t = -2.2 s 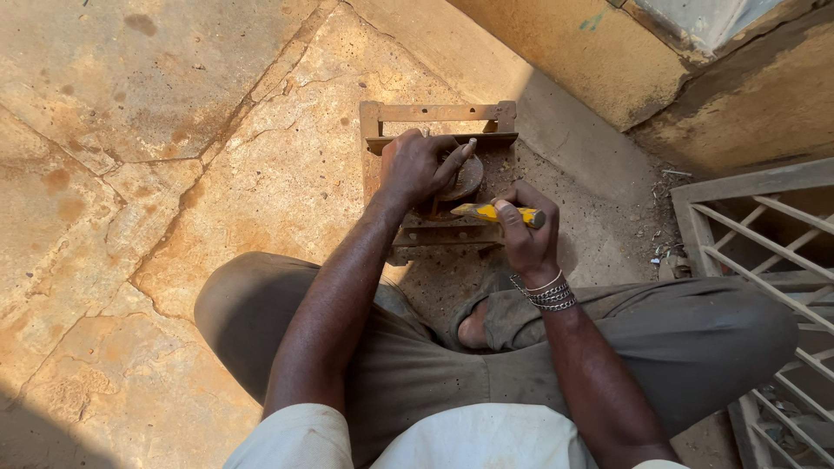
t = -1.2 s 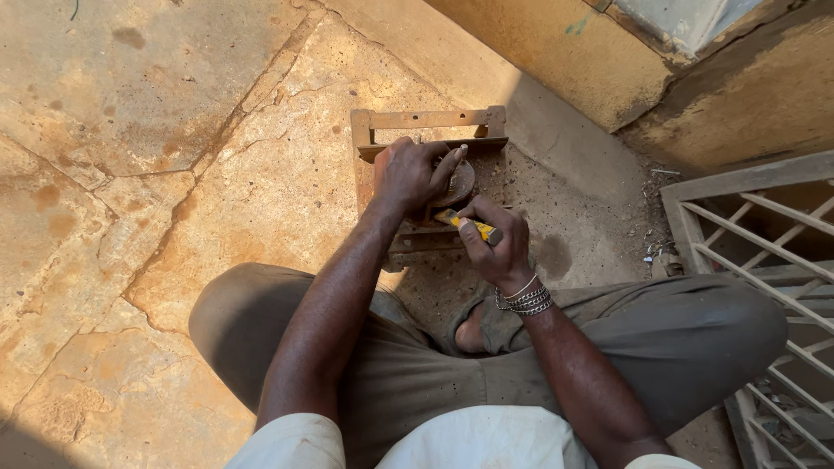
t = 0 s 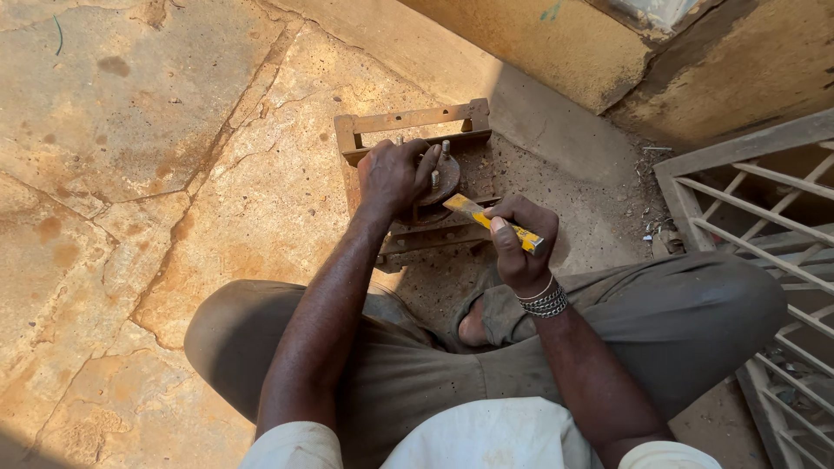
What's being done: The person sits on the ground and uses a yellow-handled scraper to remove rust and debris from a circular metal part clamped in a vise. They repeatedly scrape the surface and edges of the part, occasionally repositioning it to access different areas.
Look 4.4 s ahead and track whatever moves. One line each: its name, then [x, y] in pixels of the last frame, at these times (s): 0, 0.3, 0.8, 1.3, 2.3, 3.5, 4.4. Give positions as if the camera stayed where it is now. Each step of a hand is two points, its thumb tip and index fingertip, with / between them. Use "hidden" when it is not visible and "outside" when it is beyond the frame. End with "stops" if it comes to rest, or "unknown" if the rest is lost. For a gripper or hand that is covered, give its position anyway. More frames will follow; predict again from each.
yellow-handled metal scraper: [493, 221] [483, 223] [454, 231] [471, 212] [525, 214] [473, 217] [475, 214]
right hand: [473, 219]/[470, 216] [463, 217]/[463, 217] [454, 225]/[455, 221] [474, 209]/[471, 210] [515, 206]/[506, 207] [489, 208]/[491, 213] [472, 204]/[475, 207]

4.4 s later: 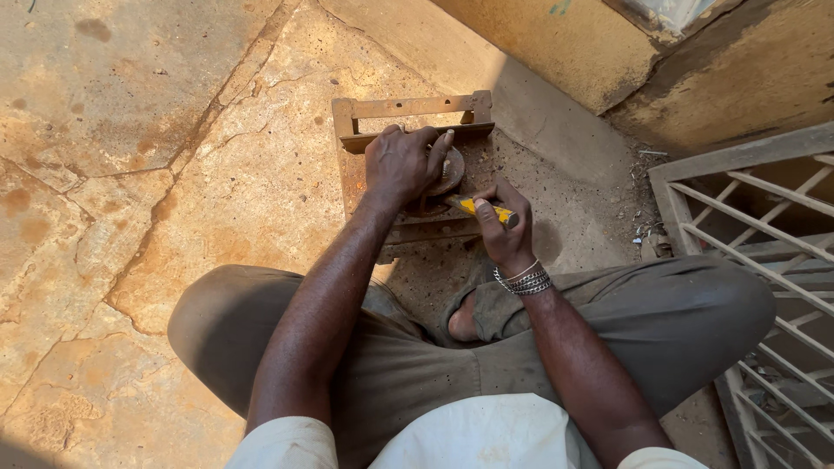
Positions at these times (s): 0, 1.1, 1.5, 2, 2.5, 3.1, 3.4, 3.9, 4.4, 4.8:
yellow-handled metal scraper: [480, 210] [483, 213] [526, 176] [521, 182] [516, 185] [494, 160] [504, 164] [492, 151] [479, 150] [477, 140]
rusty circular flanged metal part: [431, 169] [427, 171] [408, 175] [419, 184] [414, 181] [456, 206] [457, 197] [444, 184] [438, 178] [436, 170]
left hand: [448, 140]/[432, 149] [450, 144]/[434, 148] [445, 152]/[429, 144] [445, 167]/[434, 155] [453, 153]/[429, 149] [413, 145]/[438, 159] [408, 138]/[423, 151] [393, 124]/[395, 141] [403, 126]/[384, 137] [399, 124]/[381, 135]
right hand: [477, 199]/[480, 202] [480, 204]/[479, 203] [541, 171]/[534, 170] [540, 176]/[532, 175] [542, 178]/[529, 178] [530, 165]/[502, 165] [534, 158]/[508, 159] [525, 143]/[501, 143] [501, 137]/[480, 140] [498, 138]/[480, 137]

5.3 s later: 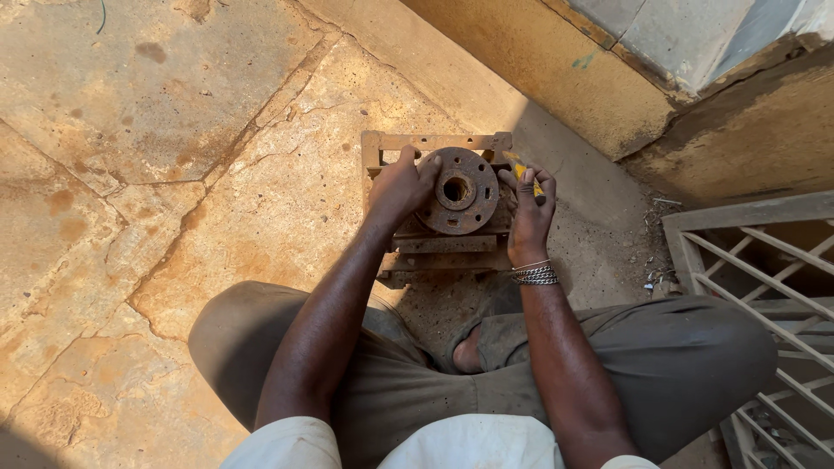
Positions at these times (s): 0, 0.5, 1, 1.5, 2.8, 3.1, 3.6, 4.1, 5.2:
yellow-handled metal scraper: [525, 176] outside hidden hidden [762, 102] [537, 157] [460, 190] [453, 198] [451, 197]
left hand: [437, 159]/[416, 160] [236, 134]/[241, 122] [239, 369]/[266, 359] [214, 393]/[237, 380] [519, 270]/[525, 231] [442, 249]/[459, 197] [420, 264]/[430, 224] [417, 248]/[430, 226] [415, 249]/[427, 224]
right hand: [529, 171]/[524, 167] outside [724, 275]/[696, 274] [647, 325]/[626, 327] [770, 134]/[734, 93] [516, 168]/[505, 152] [476, 216]/[453, 205] [451, 226]/[452, 221] [448, 225]/[452, 221]

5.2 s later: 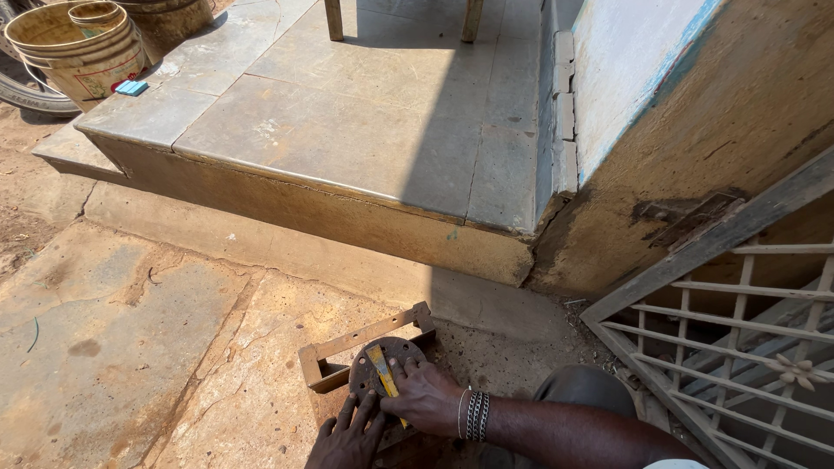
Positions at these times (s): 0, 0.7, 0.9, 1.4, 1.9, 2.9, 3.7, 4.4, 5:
left hand: [377, 443]/[381, 409] [375, 442]/[381, 410] [375, 442]/[380, 409] [374, 444]/[381, 410] [383, 464]/[381, 408] [383, 465]/[382, 409] [380, 468]/[381, 408] [376, 459]/[381, 409] [383, 459]/[382, 410]

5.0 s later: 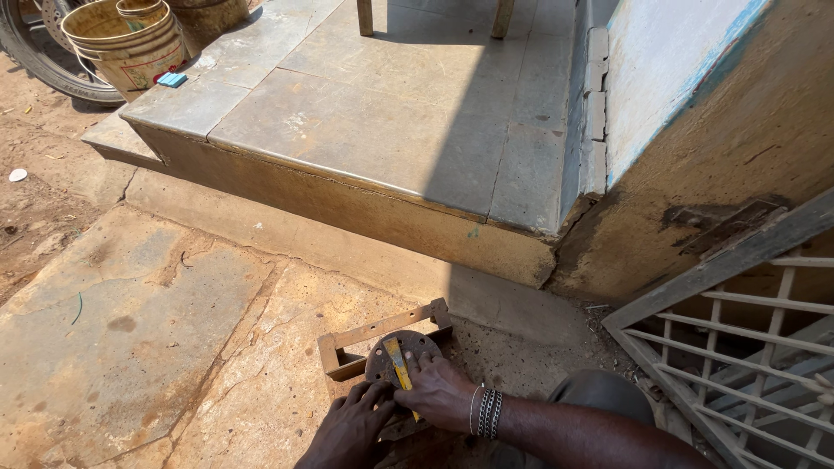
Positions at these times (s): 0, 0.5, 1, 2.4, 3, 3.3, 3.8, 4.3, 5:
yellow-handled metal scraper: [401, 374] [408, 365] [434, 292] [400, 351] [399, 344] [399, 311] [383, 309] [391, 307] [403, 304]
left hand: [395, 450]/[397, 402] [402, 439]/[411, 409] [414, 441]/[424, 410] outside/[424, 418] [424, 461]/[429, 419] [420, 451]/[418, 422] [419, 445]/[411, 408] [372, 376]/[358, 349] [377, 379]/[355, 353]
right hand: [411, 405]/[414, 394] [422, 392]/[400, 378] [446, 277]/[429, 280] [396, 362]/[392, 342] [394, 358]/[392, 334] [399, 319]/[401, 302] [372, 319]/[383, 305] [379, 312]/[392, 296] [392, 308]/[401, 299]

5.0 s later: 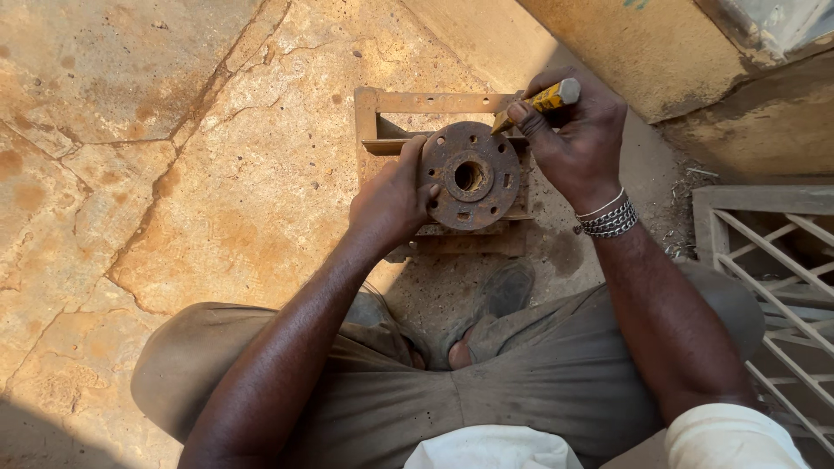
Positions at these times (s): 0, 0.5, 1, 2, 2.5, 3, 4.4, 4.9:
yellow-handled metal scraper: [534, 106] [536, 112] [561, 102] [529, 109] [518, 126] [544, 115] [554, 92] [532, 90]
left hand: [441, 185]/[422, 141] [440, 189]/[419, 125] [438, 188]/[421, 126] [437, 208]/[427, 128] [437, 207]/[424, 131] [430, 198]/[427, 131] [444, 218]/[419, 129] [442, 218]/[425, 130]
right hand: [516, 104]/[533, 96] [519, 102]/[538, 89] [524, 98]/[543, 86] [504, 112]/[517, 102] [500, 124]/[514, 106] [500, 113]/[514, 98] [514, 95]/[525, 85] [507, 88]/[519, 82]

